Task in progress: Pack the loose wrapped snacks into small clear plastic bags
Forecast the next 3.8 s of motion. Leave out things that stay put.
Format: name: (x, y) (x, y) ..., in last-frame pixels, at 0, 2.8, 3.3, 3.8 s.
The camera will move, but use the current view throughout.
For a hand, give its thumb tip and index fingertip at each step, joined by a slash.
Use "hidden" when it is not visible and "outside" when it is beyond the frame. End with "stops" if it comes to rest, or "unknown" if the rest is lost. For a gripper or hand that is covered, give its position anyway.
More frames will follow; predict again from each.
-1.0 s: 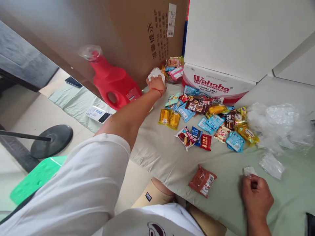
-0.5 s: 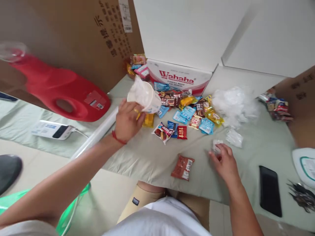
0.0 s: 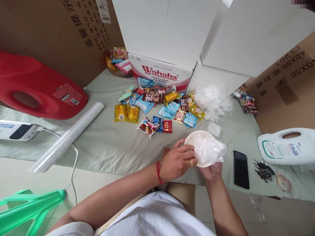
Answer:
white paper cup: (201, 149) (239, 101) stops
translucent red bowl: (117, 64) (117, 64) (117, 64) (112, 71)
wad of crumpled clear plastic: (209, 149) (208, 112) stops
pink snack packet: (124, 66) (124, 66) (124, 66) (118, 75)
left hand: (194, 162)/(195, 163) (201, 129)/(201, 126) (120, 78)/(117, 77) (120, 86)/(116, 84)
right hand: (213, 150)/(203, 141) (214, 115)/(223, 111) (229, 134)/(230, 132) (216, 144)/(217, 142)

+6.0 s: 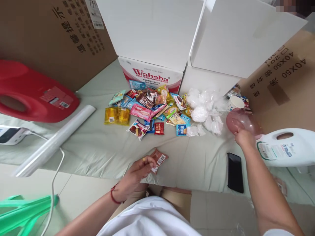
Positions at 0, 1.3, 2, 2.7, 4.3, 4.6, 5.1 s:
small clear plastic bag: (192, 131) (168, 149) (166, 154) (166, 152) (162, 164) (173, 153) (179, 158)
left hand: (155, 162)/(156, 166) (160, 165)/(158, 151) (152, 163)/(152, 149) (160, 167)/(160, 162) (160, 161)/(155, 158) (152, 149)/(149, 150) (149, 150)/(144, 152)

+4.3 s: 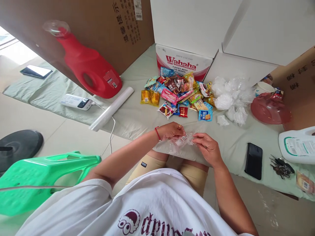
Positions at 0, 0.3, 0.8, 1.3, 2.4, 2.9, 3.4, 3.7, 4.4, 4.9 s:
brown snack packet: (180, 140) (180, 140) (180, 140) (180, 140) (234, 149) (247, 151) (198, 182) (216, 156) (203, 149) (203, 166)
small clear plastic bag: (185, 139) (195, 132) (200, 138) (175, 145) (195, 149) (202, 133) (195, 141) (196, 142) (223, 145) (212, 143)
left hand: (188, 133)/(182, 131) (183, 122)/(178, 124) (179, 123)/(174, 126) (166, 124)/(161, 126) (185, 121)/(183, 125) (183, 119)/(183, 120) (179, 117)/(178, 117) (180, 119)/(179, 113) (208, 129)/(204, 120) (196, 117)/(194, 119)
right hand: (195, 143)/(191, 142) (211, 148)/(211, 146) (229, 152)/(227, 151) (193, 159)/(184, 160) (229, 150)/(236, 141) (231, 156)/(232, 137) (205, 191)/(193, 179) (213, 165)/(210, 151) (201, 158)/(199, 148) (200, 172)/(193, 162)

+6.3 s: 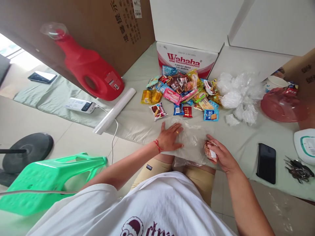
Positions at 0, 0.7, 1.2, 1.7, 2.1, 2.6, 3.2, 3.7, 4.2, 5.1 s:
brown snack packet: (189, 156) (187, 139) (184, 140) (184, 140) (184, 140) hidden hidden hidden hidden hidden
blue biscuit packet: (211, 115) (211, 115) (210, 114) (221, 117) (193, 140) (186, 144) (189, 139) (189, 138) (192, 137) (188, 137)
small clear plastic bag: (191, 140) (191, 143) (193, 143) (193, 143) (193, 143) (198, 145) (194, 146) (196, 145) (197, 145) (191, 146)
left hand: (183, 144)/(184, 129) (174, 152)/(182, 129) (171, 156)/(180, 133) (163, 157)/(176, 138) (158, 152)/(172, 139) (189, 128)/(190, 123) (177, 129)/(182, 124) (184, 149)/(187, 141) (187, 147)/(188, 147) (184, 149)/(191, 149)

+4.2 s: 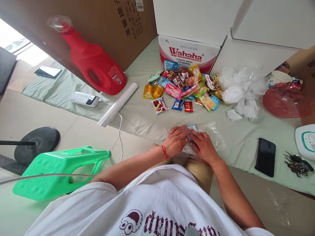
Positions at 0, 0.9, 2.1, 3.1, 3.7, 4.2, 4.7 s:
brown snack packet: hidden hidden hidden hidden (194, 126) (239, 117) (281, 96)
blue biscuit packet: (192, 131) (188, 131) (185, 131) (193, 134) (199, 128) (238, 120) (282, 97)
small clear plastic bag: (197, 139) (190, 140) (183, 132) (197, 135) (195, 128) (237, 118) (281, 97)
left hand: (187, 140)/(187, 140) (184, 142)/(190, 142) (172, 132)/(172, 131) (188, 133)/(190, 132) (199, 141)/(201, 140) (191, 141)/(197, 136) (169, 133)/(173, 132)
right hand: (191, 143)/(187, 134) (191, 131)/(188, 132) (189, 129)/(189, 130) (203, 133)/(202, 130) (207, 135)/(200, 134) (243, 122)/(239, 124) (280, 84)/(281, 89)

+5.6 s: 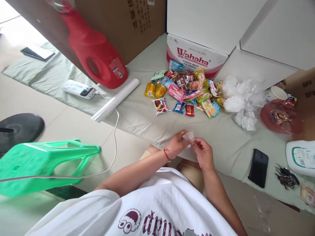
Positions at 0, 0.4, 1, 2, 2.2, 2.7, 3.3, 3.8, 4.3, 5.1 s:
small clear plastic bag: (190, 138) (186, 136) (184, 140) (195, 143) (197, 143) (195, 139) (187, 148) (192, 139) (193, 137) (193, 142)
left hand: (195, 140)/(190, 136) (183, 136)/(180, 134) (174, 127)/(171, 133) (180, 130)/(175, 134) (195, 143)/(194, 153) (182, 137)/(179, 137) (183, 135)/(182, 138) (177, 124)/(174, 128) (176, 117)/(174, 121) (190, 140)/(186, 134)
right hand: (193, 141)/(193, 142) (199, 143)/(199, 143) (200, 142)/(200, 141) unknown

